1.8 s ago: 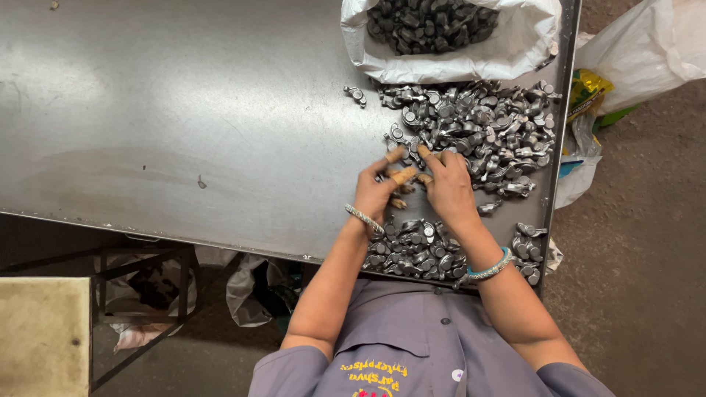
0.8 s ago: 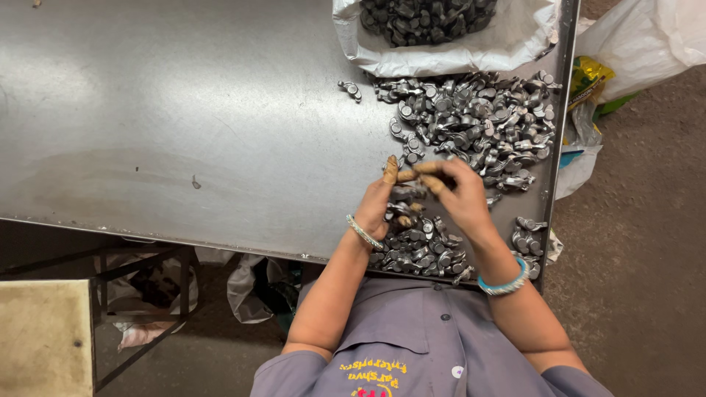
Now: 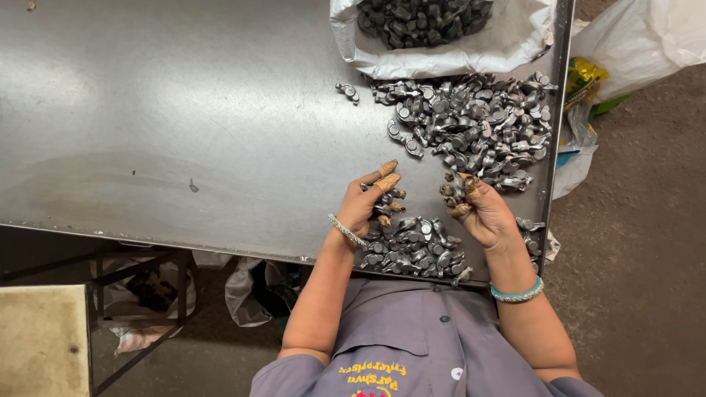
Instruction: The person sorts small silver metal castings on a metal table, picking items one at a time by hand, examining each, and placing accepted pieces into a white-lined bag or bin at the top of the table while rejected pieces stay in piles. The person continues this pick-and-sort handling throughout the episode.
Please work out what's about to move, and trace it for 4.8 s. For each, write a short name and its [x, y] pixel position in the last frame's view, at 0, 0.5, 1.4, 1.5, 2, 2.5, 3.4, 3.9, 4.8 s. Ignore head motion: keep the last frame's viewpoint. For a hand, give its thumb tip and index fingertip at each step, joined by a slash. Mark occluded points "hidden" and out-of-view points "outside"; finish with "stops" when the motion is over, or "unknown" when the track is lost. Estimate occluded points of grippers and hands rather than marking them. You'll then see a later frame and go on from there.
handful of silver metal castings: hidden hidden hidden hidden hidden hidden hidden [374, 197] [401, 204]
small silver metal casting: hidden hidden [395, 183] [407, 181] [452, 198] [436, 185] [445, 178] hidden hidden
left hand: [391, 181]/[397, 166] [383, 178]/[399, 184] [386, 93]/[329, 58] [399, 100]/[351, 56] [420, 110]/[402, 89] [402, 150]/[399, 141] [388, 163]/[408, 170] [375, 163]/[385, 167] [395, 174]/[410, 181]
right hand: [469, 182]/[456, 179] [405, 193]/[405, 180] [403, 188]/[393, 172] [409, 190]/[408, 171] [457, 202]/[457, 184] [443, 187]/[436, 173] [456, 170]/[444, 163] [424, 181]/[427, 165] [420, 180]/[418, 171]

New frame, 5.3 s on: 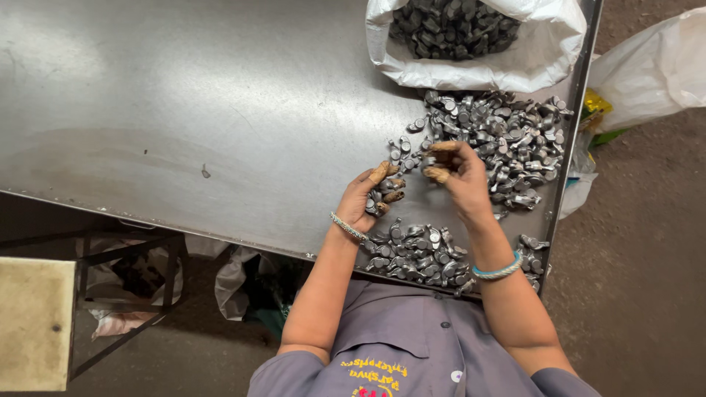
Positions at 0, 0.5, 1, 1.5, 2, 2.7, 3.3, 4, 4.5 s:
handful of silver metal castings: [382, 194] [398, 202] [372, 192] [399, 207] [372, 198] [379, 202] [417, 205] hidden hidden
small silver metal casting: hidden hidden hidden hidden hidden hidden hidden [417, 193] [439, 196]
left hand: [381, 168]/[393, 169] [392, 169]/[412, 176] [380, 163]/[385, 154] [395, 175]/[414, 185] [368, 165]/[389, 176] [377, 169]/[396, 182] [428, 180]/[433, 182] [420, 161]/[419, 126] [408, 189]/[409, 152]
right hand: [429, 170]/[435, 148] [427, 178]/[423, 158] [423, 192]/[422, 175] [431, 198]/[426, 181] [433, 207]/[432, 191] [444, 199]/[452, 184] [439, 197]/[449, 182] [423, 202]/[423, 178] [443, 205]/[447, 188]

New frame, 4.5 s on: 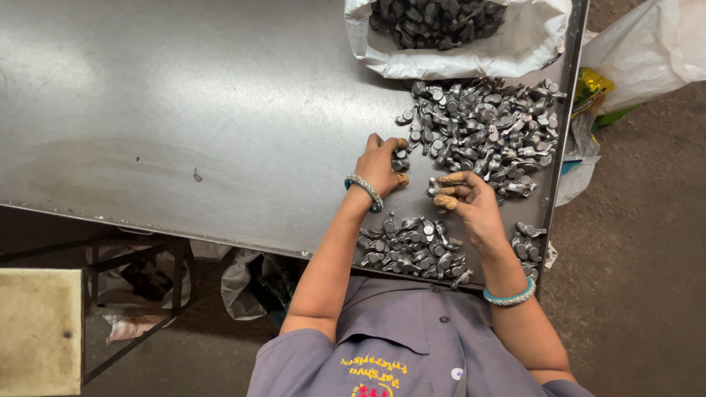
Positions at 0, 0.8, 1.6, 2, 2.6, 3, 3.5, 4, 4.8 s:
small silver metal casting: [491, 206] [491, 206] [491, 206] [491, 206] [491, 206] [487, 208] [497, 210] [447, 214] hidden
handful of silver metal castings: hidden hidden hidden hidden hidden [374, 201] [408, 206] [431, 219] [426, 219]
left hand: [404, 182]/[403, 145] [419, 194]/[423, 182] [377, 210]/[376, 204] [379, 212]/[372, 207] [408, 200]/[413, 193] [362, 197]/[369, 189] [400, 189]/[410, 189] [437, 187]/[449, 208] [433, 187]/[444, 206]
right hand: [441, 196]/[444, 179] [444, 204]/[447, 191] [415, 178]/[401, 159] [429, 177]/[423, 164] [432, 206]/[428, 199] [480, 212]/[467, 194] [491, 222]/[501, 201] [482, 217]/[490, 202] [499, 217]/[512, 198]

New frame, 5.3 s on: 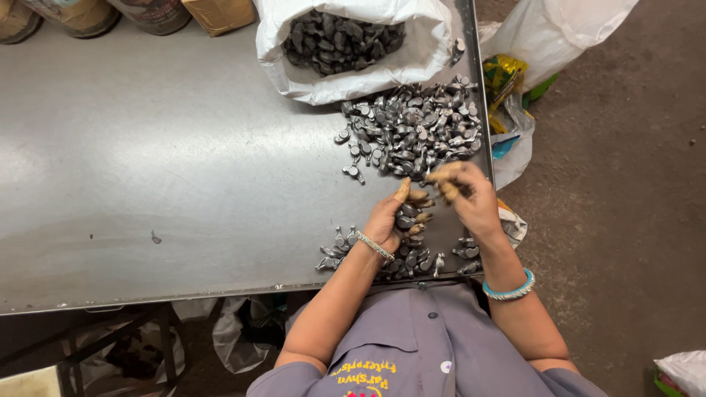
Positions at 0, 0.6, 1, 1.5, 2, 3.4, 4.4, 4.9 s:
handful of silver metal castings: [407, 216] [396, 219] [380, 224] [373, 225] [401, 223] [393, 212] [377, 228] [367, 237]
left hand: [404, 187]/[420, 195] [401, 196]/[406, 196] [381, 202]/[388, 197] [374, 206]/[382, 201] [394, 195]/[411, 202] [381, 185]/[403, 193] [317, 256]/[309, 251] [372, 204]/[382, 212]
right hand: [443, 190]/[436, 176] [455, 184]/[448, 166] [439, 202]/[432, 190] [432, 213]/[440, 198] [436, 212]/[425, 202] [446, 206]/[446, 202] [443, 205]/[443, 206] [432, 223]/[446, 208]

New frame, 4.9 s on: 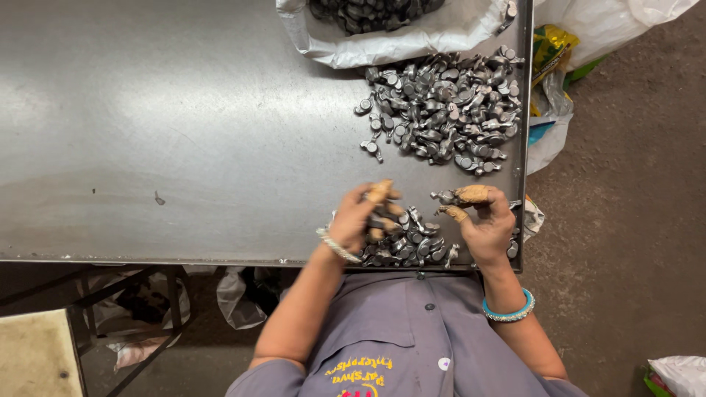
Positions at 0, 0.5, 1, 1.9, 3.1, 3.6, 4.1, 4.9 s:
handful of silver metal castings: [378, 217] [394, 211] [394, 218] [370, 2] hidden hidden hidden hidden
left hand: [387, 184]/[396, 193] [391, 176]/[408, 194] [394, 183]/[413, 198] [344, 6]/outside [370, 151]/[360, 136] [412, 188]/[411, 167] [338, 206]/[338, 199] [371, 204]/[365, 194]
right hand: [448, 209]/[466, 195] [468, 174]/[463, 156] [485, 202]/[493, 173] [467, 175]/[472, 159] [430, 159]/[449, 129] [448, 190]/[458, 174] [438, 177]/[454, 145] [429, 197]/[446, 177]

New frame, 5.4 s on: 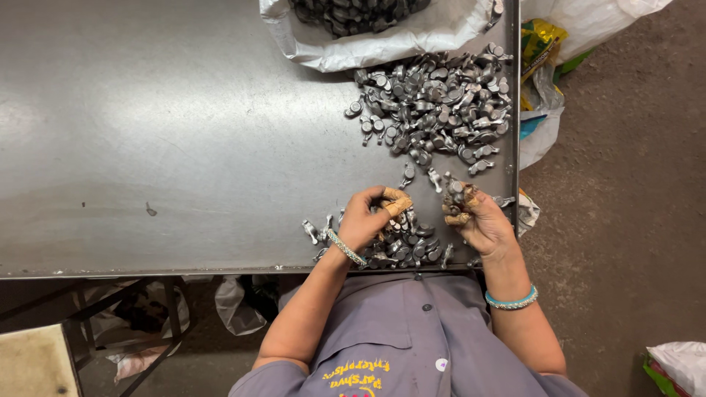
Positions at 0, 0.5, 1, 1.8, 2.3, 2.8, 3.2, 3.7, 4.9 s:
small silver metal casting: [407, 174] [407, 174] [407, 174] [407, 179] [440, 187] [439, 199] hidden hidden hidden
left hand: [404, 204]/[406, 198] [390, 182]/[416, 213] [355, 181]/[377, 206] [383, 222]/[374, 220] [362, 227]/[354, 217] [393, 188]/[413, 197] [381, 181]/[397, 191] [380, 171]/[406, 179] [400, 192]/[415, 194]
right hand: [468, 194]/[457, 189] [454, 191]/[445, 170] [434, 211]/[439, 181] [418, 190]/[401, 169] [445, 191]/[449, 177] [452, 196]/[440, 180] [434, 168]/[438, 149] [432, 178]/[431, 163] [432, 209]/[423, 188]

